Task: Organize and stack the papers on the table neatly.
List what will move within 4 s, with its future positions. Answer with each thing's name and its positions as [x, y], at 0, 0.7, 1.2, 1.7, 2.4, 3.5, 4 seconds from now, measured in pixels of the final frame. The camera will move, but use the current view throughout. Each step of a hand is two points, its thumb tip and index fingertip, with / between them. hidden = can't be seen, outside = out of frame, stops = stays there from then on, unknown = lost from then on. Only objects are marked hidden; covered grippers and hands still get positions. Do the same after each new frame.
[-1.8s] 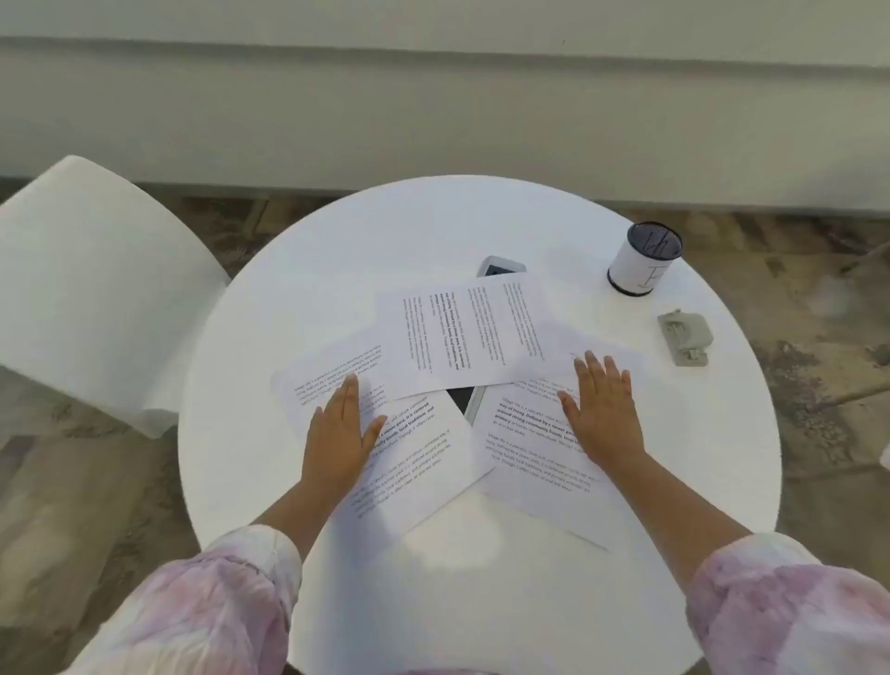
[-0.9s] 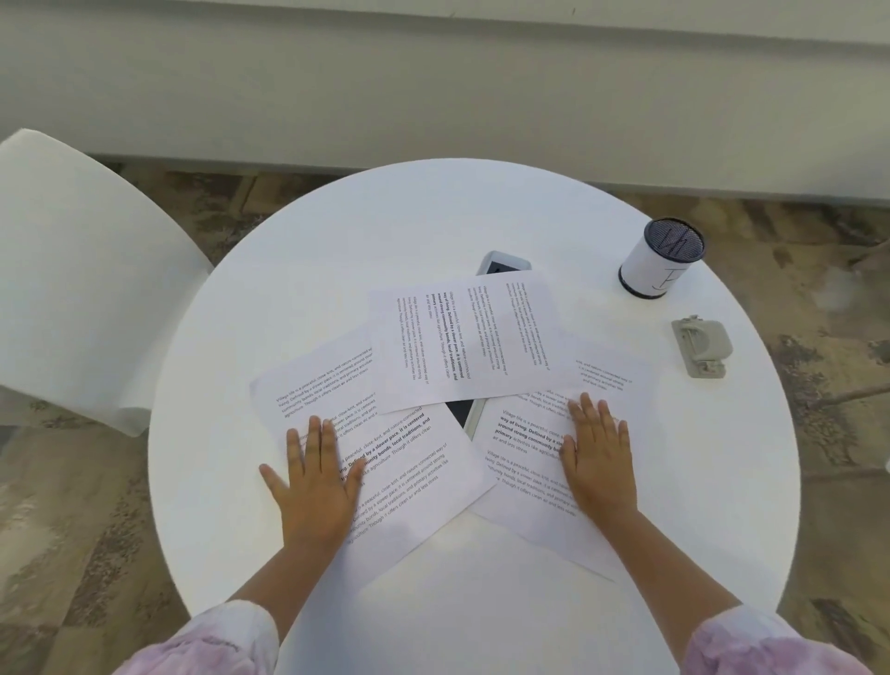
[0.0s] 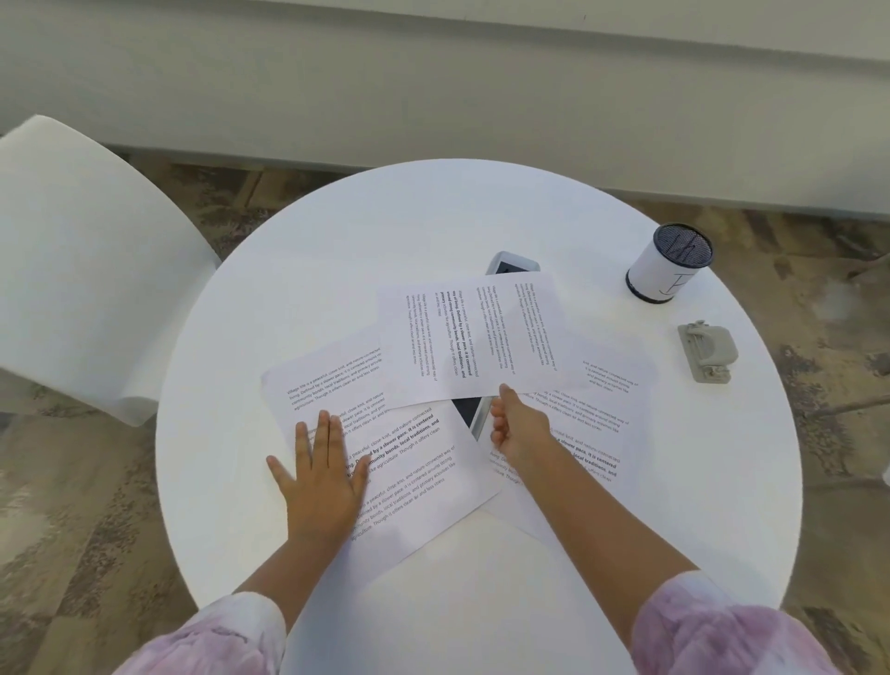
printed paper sheet: [476, 335] [479, 324] [524, 276] [462, 378] [408, 423] [455, 318] [454, 319]
printed paper sheet: [380, 441] [380, 441] [380, 441] [351, 419] hidden hidden hidden
left hand: [366, 448]/[336, 433] [365, 447]/[335, 428] [359, 436]/[318, 414] [349, 452]/[309, 439] [339, 412]/[329, 426] [395, 326]/[390, 303] [397, 336]/[398, 322]
right hand: [496, 390]/[491, 407] [507, 369]/[505, 378] [587, 310]/[590, 298] [543, 376]/[537, 368] [488, 398]/[482, 394] [511, 332]/[521, 302] [509, 340]/[512, 322]

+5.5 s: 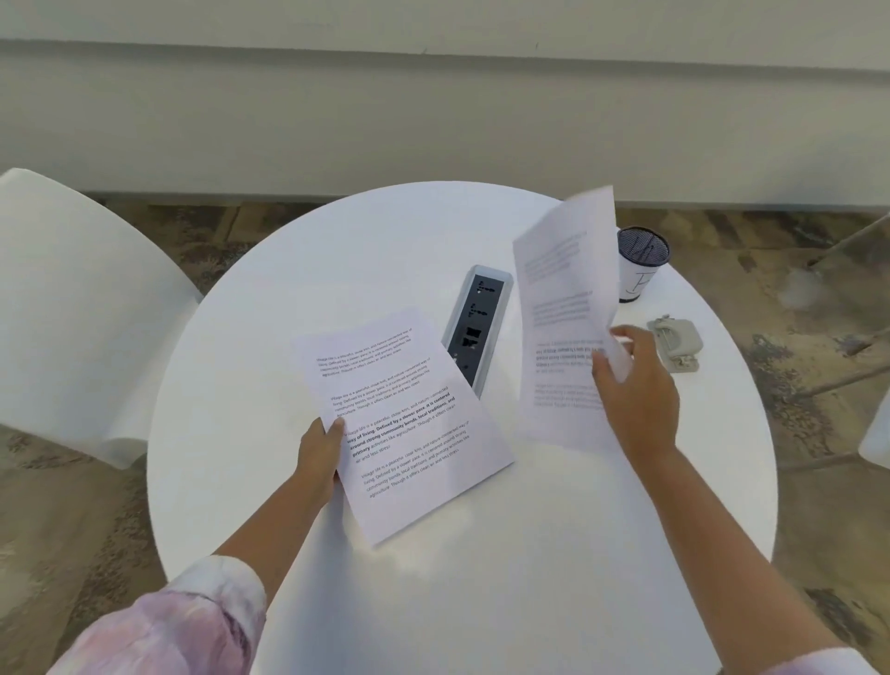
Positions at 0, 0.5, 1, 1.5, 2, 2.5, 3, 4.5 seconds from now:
printed paper sheet: [396, 418] [374, 430] hidden hidden hidden hidden hidden hidden
printed paper sheet: [570, 327] [463, 355] [406, 429] [398, 439] [417, 395] [427, 410] [459, 371] [415, 367]
left hand: [340, 419]/[345, 413] [335, 410]/[352, 426] [324, 424]/[342, 434] [336, 427]/[346, 417] [351, 367]/[366, 358] [396, 360]/[392, 327] [417, 342]/[417, 325] [369, 381]/[371, 370]
right hand: [599, 351]/[618, 332] [521, 365]/[532, 358] [467, 406]/[484, 388] [480, 408]/[481, 414] [501, 360]/[501, 353] [505, 340]/[511, 320] [496, 360]/[502, 339] [506, 394]/[498, 372]

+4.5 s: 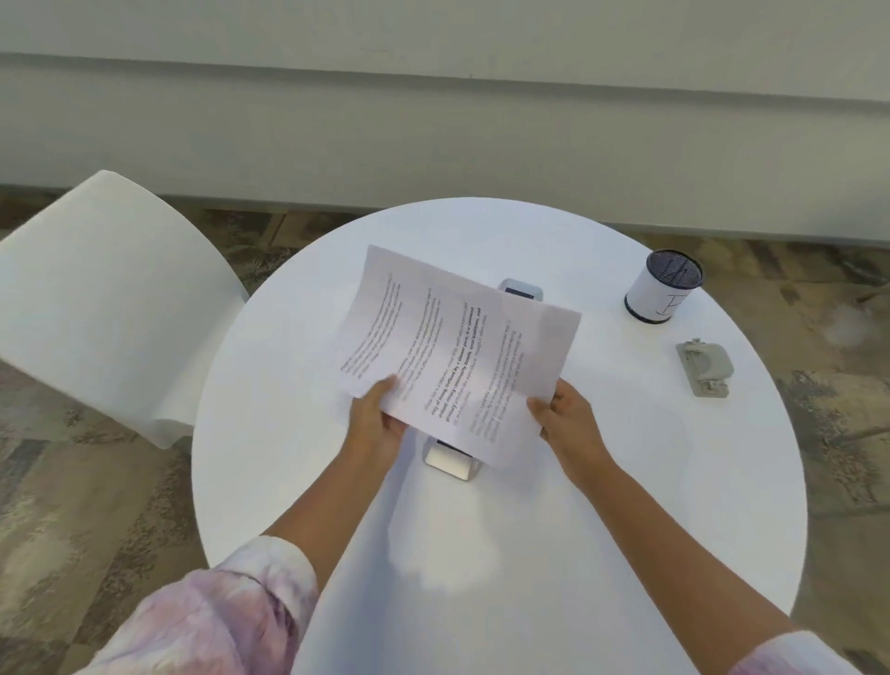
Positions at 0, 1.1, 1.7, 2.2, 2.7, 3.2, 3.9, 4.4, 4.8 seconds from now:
printed paper sheet: [453, 355] [496, 357] [454, 366] [503, 342] [503, 327] [503, 324] [475, 331] [464, 315] [485, 408]
left hand: [401, 378]/[404, 368] [417, 365]/[417, 351] [397, 357]/[402, 345] [431, 408]/[426, 380] [410, 357]/[425, 349] [420, 348]/[435, 338] [408, 342]/[416, 323] [412, 356]/[413, 338] [396, 398]/[401, 399]
right hand: [531, 401]/[524, 379] [573, 382]/[569, 366] [590, 374]/[607, 355] [545, 386]/[542, 367] [553, 376]/[554, 348] [566, 357]/[558, 329] [552, 367]/[613, 353] [553, 400]/[568, 375] [578, 431]/[586, 399]

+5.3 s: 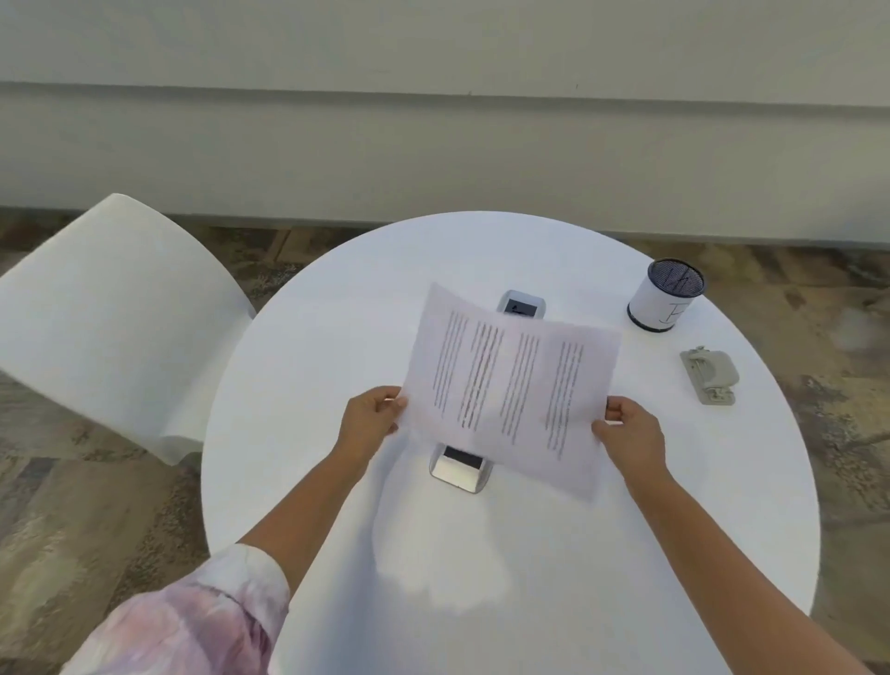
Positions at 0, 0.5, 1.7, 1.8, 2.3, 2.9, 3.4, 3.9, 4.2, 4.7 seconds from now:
printed paper sheet: [508, 387] [508, 397] [493, 362] [495, 360] [478, 376] [475, 430] [496, 447] [512, 346] [501, 347] [506, 381]
left hand: [400, 401]/[406, 394] [420, 409]/[426, 391] [409, 370]/[409, 355] [409, 366]/[407, 353] [407, 390]/[408, 375] [415, 448]/[411, 428] [410, 446]/[419, 442] [412, 382]/[424, 376] [411, 393]/[423, 386] [420, 398]/[428, 394]
right hand: [597, 427]/[592, 407] [587, 411]/[583, 396] [584, 392]/[583, 375] [588, 386]/[584, 371] [544, 438]/[558, 431] [554, 425]/[544, 413] [563, 454]/[562, 432] [578, 389]/[580, 380] [570, 392]/[568, 378] [576, 415]/[574, 405]

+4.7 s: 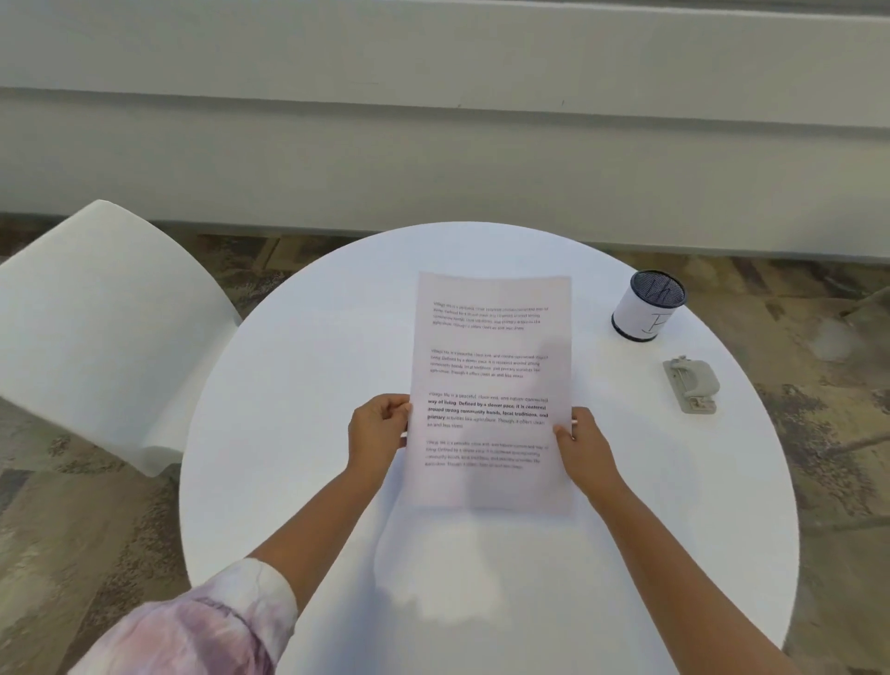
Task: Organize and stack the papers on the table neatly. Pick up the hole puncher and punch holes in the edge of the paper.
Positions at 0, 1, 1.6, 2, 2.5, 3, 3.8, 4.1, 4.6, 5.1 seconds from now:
printed paper sheet: [491, 390] [524, 427] [525, 426] [529, 421] [527, 430] [535, 437] stops
grey hole puncher: [691, 384] [691, 384] [680, 392] [647, 427] [617, 442] [610, 440] [608, 448] [605, 456] stops
left hand: [405, 407]/[413, 403] [465, 429]/[470, 434] [466, 428]/[472, 428] [464, 432]/[471, 431] [466, 434]/[474, 433] [480, 430]/[467, 396] [478, 423]/[467, 393] stops
right hand: [560, 424]/[558, 414] [666, 384]/[680, 373] [681, 385]/[697, 393] [650, 423]/[664, 432] [616, 439]/[631, 446] [605, 434]/[623, 441] [599, 377]/[604, 376] [585, 386]/[610, 374] [582, 388]/[604, 373] [582, 389]/[600, 374]

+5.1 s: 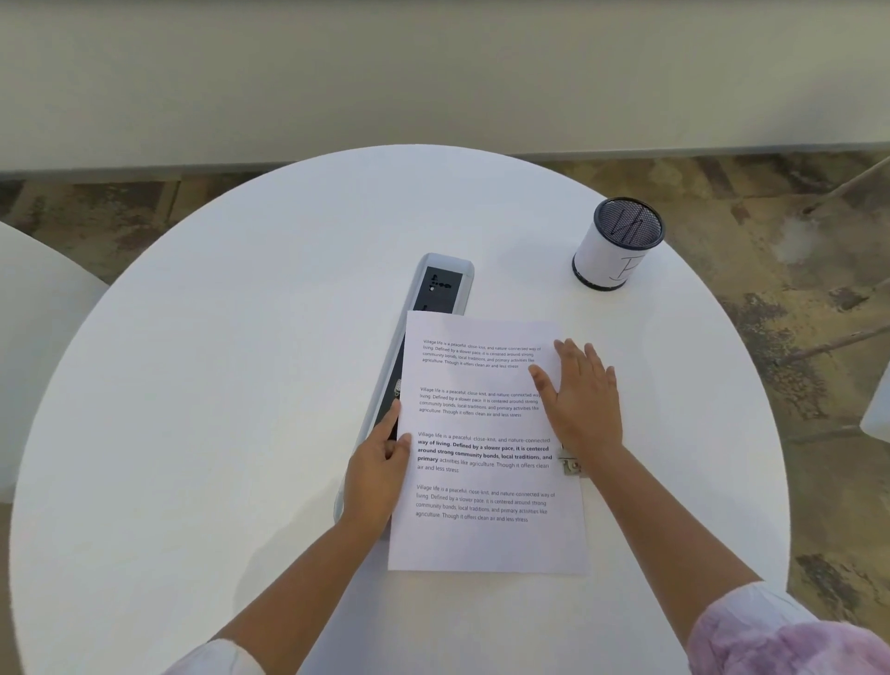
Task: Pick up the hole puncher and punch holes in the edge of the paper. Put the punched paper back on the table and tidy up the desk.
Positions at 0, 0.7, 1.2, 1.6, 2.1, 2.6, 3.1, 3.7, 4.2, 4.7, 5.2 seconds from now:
printed paper sheet: [485, 437] [487, 437] [481, 435] [479, 434] [442, 416] [421, 424] [434, 434] [479, 439] [479, 416] [475, 410] [421, 351]
grey hole puncher: [570, 451] [572, 451] [570, 439] [572, 434] [660, 374] [676, 361] [683, 365] stops
left hand: [405, 433]/[396, 397] [408, 435]/[398, 396] [407, 435]/[414, 416] [409, 445]/[413, 451] [366, 435]/[376, 435] [346, 445]/[356, 444] [359, 451]/[369, 450] [387, 482]/[399, 467] [367, 481]/[386, 465] [363, 482]/[384, 472] [301, 455]/[317, 440]
right hand: [538, 368]/[560, 341] [549, 377]/[558, 346] [547, 360]/[576, 344] [576, 427]/[581, 422] [684, 370]/[674, 362] [709, 353]/[692, 344] [689, 360]/[697, 348] [579, 459]/[576, 440] [571, 466]/[561, 443] [567, 482]/[550, 467] [521, 429]/[508, 415]

